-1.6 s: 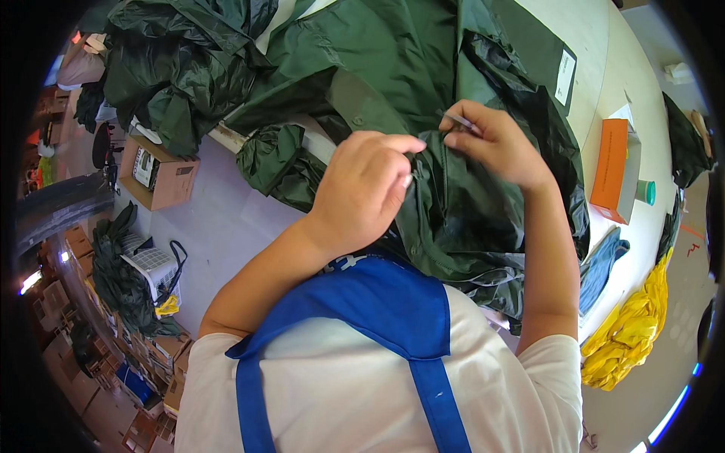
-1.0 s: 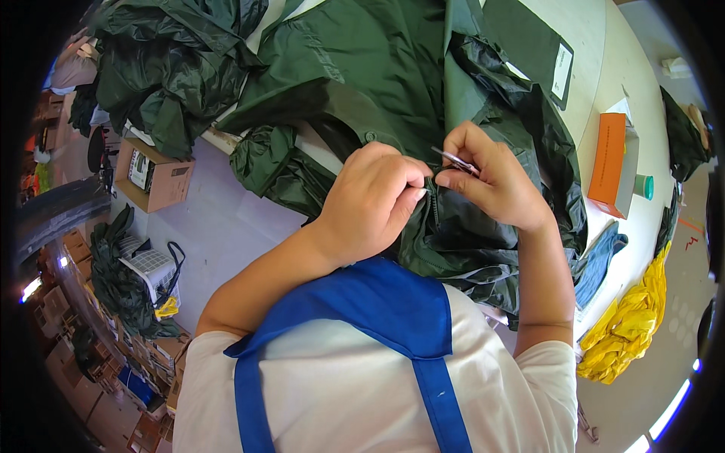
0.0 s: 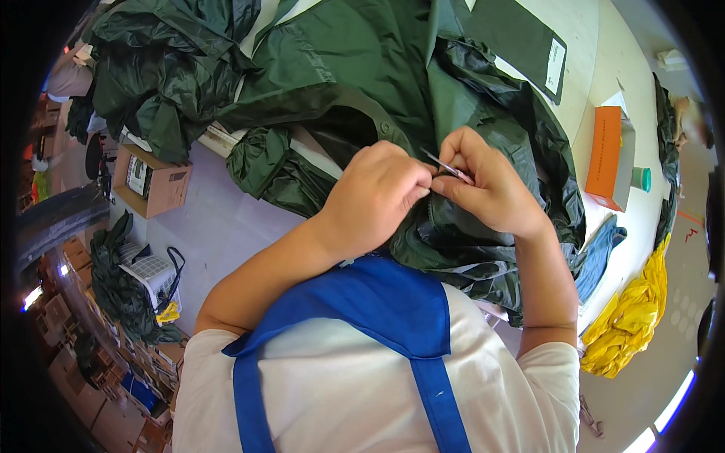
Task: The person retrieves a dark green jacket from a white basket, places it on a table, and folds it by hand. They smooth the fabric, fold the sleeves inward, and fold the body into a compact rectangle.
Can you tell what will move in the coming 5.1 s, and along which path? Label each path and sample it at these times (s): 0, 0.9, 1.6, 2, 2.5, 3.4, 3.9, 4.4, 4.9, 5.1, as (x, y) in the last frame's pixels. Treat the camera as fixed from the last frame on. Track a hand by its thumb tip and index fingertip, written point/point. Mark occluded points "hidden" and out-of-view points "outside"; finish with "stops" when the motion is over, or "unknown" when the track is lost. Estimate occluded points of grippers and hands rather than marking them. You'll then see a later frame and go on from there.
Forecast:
dark green jacket: (413, 136) (489, 183) (457, 151) (455, 149) (448, 156) (457, 172) (480, 178) (483, 179) stops
small metal thread snips: (451, 170) hidden hidden (449, 95) hidden hidden (567, 258) (534, 252) (520, 250) (513, 249)
left hand: (419, 190)/(419, 183) outside (382, 8)/outside (384, 31)/(404, 6) (444, 16)/(426, 4) (270, 1)/outside outside (486, 227)/(498, 234) (477, 239)/(492, 245) (470, 216)/(490, 212)
right hand: (439, 186)/(451, 165) (596, 263)/(600, 262) (493, 336)/(491, 333) (437, 98)/(433, 109) (529, 234)/(536, 246) (512, 250)/(505, 262) (555, 248)/(554, 261) (519, 246)/(530, 242) (510, 248)/(503, 259) (505, 242)/(502, 251)

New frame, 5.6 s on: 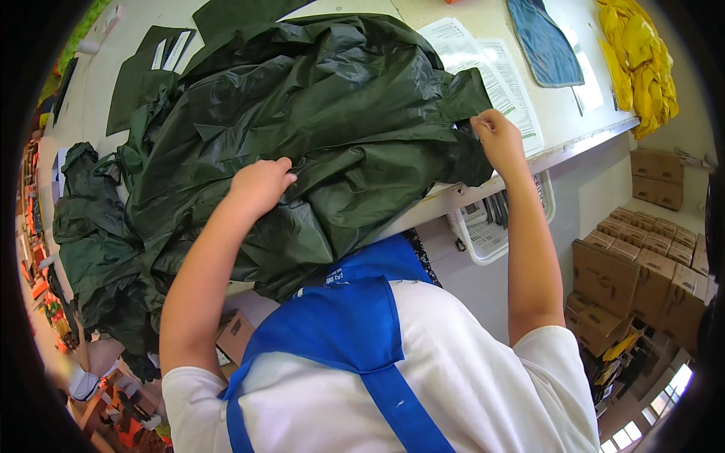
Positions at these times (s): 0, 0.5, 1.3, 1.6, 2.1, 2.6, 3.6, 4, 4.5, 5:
dark green jacket: (306, 142) (301, 143) (294, 149) (290, 150) (290, 158) (269, 146) (221, 199) (235, 193) (184, 238) (210, 211)
small metal thread snips: (487, 125) (444, 105) (437, 103) (461, 102) (317, 155) hidden (234, 265) (235, 291) (202, 250) hidden
left hand: (292, 181)/(282, 173) (347, 143)/(345, 133) (345, 156)/(332, 154) (317, 170)/(307, 164) (238, 218)/(236, 210) (263, 202)/(258, 197) (208, 259)/(206, 259) (197, 212)/(194, 217) (175, 256)/(171, 257) (227, 255)/(225, 247)
right hand: (472, 121)/(480, 122) (435, 115)/(437, 107) (436, 121)/(440, 114) (461, 112)/(466, 106) (324, 159)/(323, 149) (335, 166)/(341, 161) (244, 265)/(218, 261) (240, 280)/(225, 281) (195, 254)/(182, 252) (264, 231)/(259, 227)

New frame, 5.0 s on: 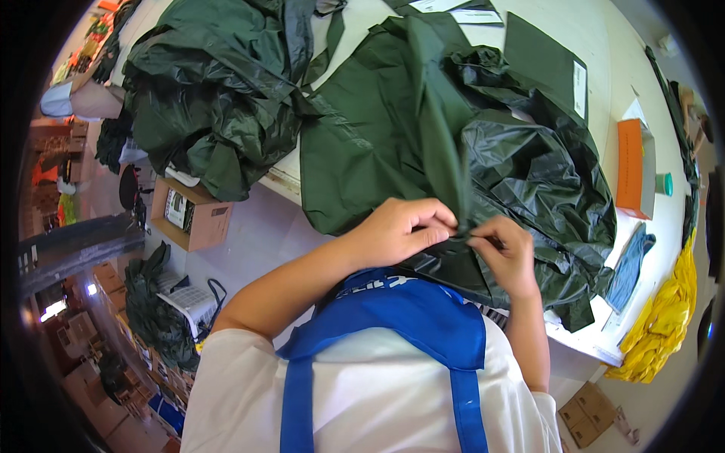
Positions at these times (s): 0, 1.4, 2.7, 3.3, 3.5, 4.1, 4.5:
dark green jacket: (459, 176) (471, 167) (466, 177) (460, 174) (450, 175) (455, 112) (456, 146)
small metal thread snips: hidden (412, 164) (597, 171) hidden hidden hidden (557, 294)
left hand: (436, 219)/(436, 210) (351, 161)/(366, 135) (492, 91)/(486, 101) (282, 167)/(299, 126) (292, 218)/(310, 191) (234, 19)/(264, 23) (301, 52)/(311, 58)
right hand: (479, 238)/(484, 233) (405, 147)/(397, 134) (583, 181)/(567, 156) (564, 204)/(581, 190) (548, 305)/(545, 309) (662, 284)/(656, 278) (577, 297)/(576, 284)

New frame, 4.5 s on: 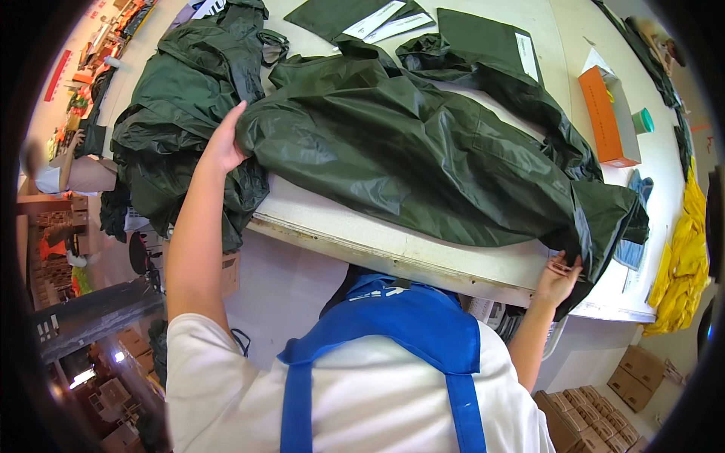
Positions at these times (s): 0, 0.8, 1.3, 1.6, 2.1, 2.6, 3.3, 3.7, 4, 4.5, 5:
dark green jacket: (419, 153) (465, 57) (491, 85) (448, 121) (418, 145) (416, 146) (452, 169) (453, 168) (453, 168) (453, 168) (442, 163)

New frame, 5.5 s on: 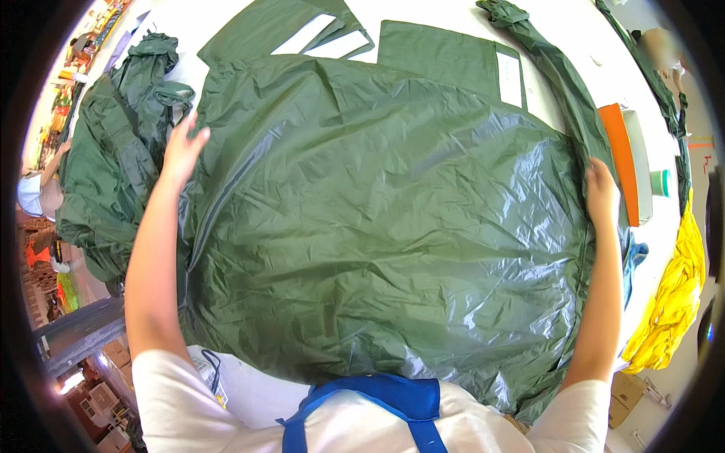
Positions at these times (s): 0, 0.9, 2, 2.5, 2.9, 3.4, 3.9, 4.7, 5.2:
dark green jacket: (385, 221) (354, 205) (354, 263) (435, 260) (475, 321) (443, 285) (459, 311) (441, 281) (427, 273)
small metal thread snips: hidden hidden (472, 327) (495, 390) (504, 420) (511, 444) hidden hidden (529, 359)
left hand: (209, 131)/(196, 114) (225, 112)/(213, 82) (196, 287)/(180, 268) (361, 339)/(371, 311) (492, 350)/(505, 324) (479, 363)/(507, 341) (468, 396)/(497, 383) (383, 350)/(368, 316) (294, 331)/(304, 319)
right hand: (595, 178)/(596, 166) (561, 155)/(565, 138) (475, 329)/(483, 311) (522, 400)/(538, 393) (572, 399)/(575, 392) (508, 444)/(503, 448) (532, 447)/(536, 438) (561, 362)/(568, 347) (530, 354)/(544, 342)

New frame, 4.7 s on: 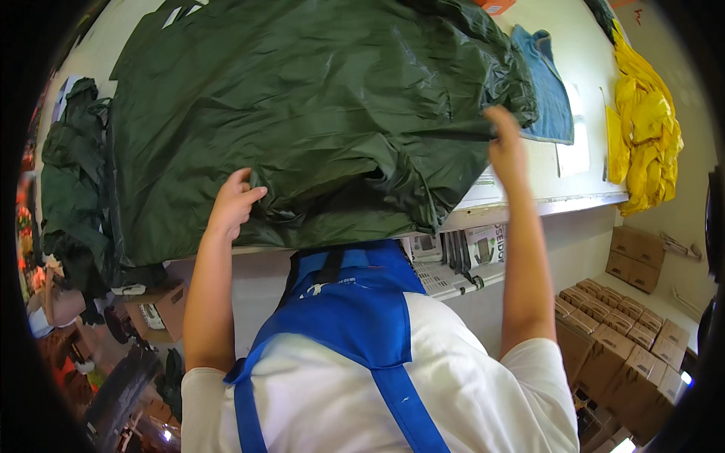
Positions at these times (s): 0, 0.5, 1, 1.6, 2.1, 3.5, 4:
dark green jacket: (312, 125) (303, 129) (288, 132) (281, 138) (309, 135) (319, 132) (297, 146)
small metal thread snips: hidden (436, 148) hidden hidden hidden (549, 162) (549, 162)
left hand: (262, 187)/(246, 169) (193, 205)/(201, 195) (203, 213)/(196, 201) (188, 178)/(196, 179) (190, 187)/(179, 172) (193, 201)/(191, 199) (191, 202)/(186, 205)
right hand: (493, 148)/(483, 124) (441, 149)/(442, 125) (417, 167)/(418, 143) (420, 168)/(421, 144) (532, 146)/(546, 135) (537, 119)/(536, 110) (428, 227)/(422, 186)

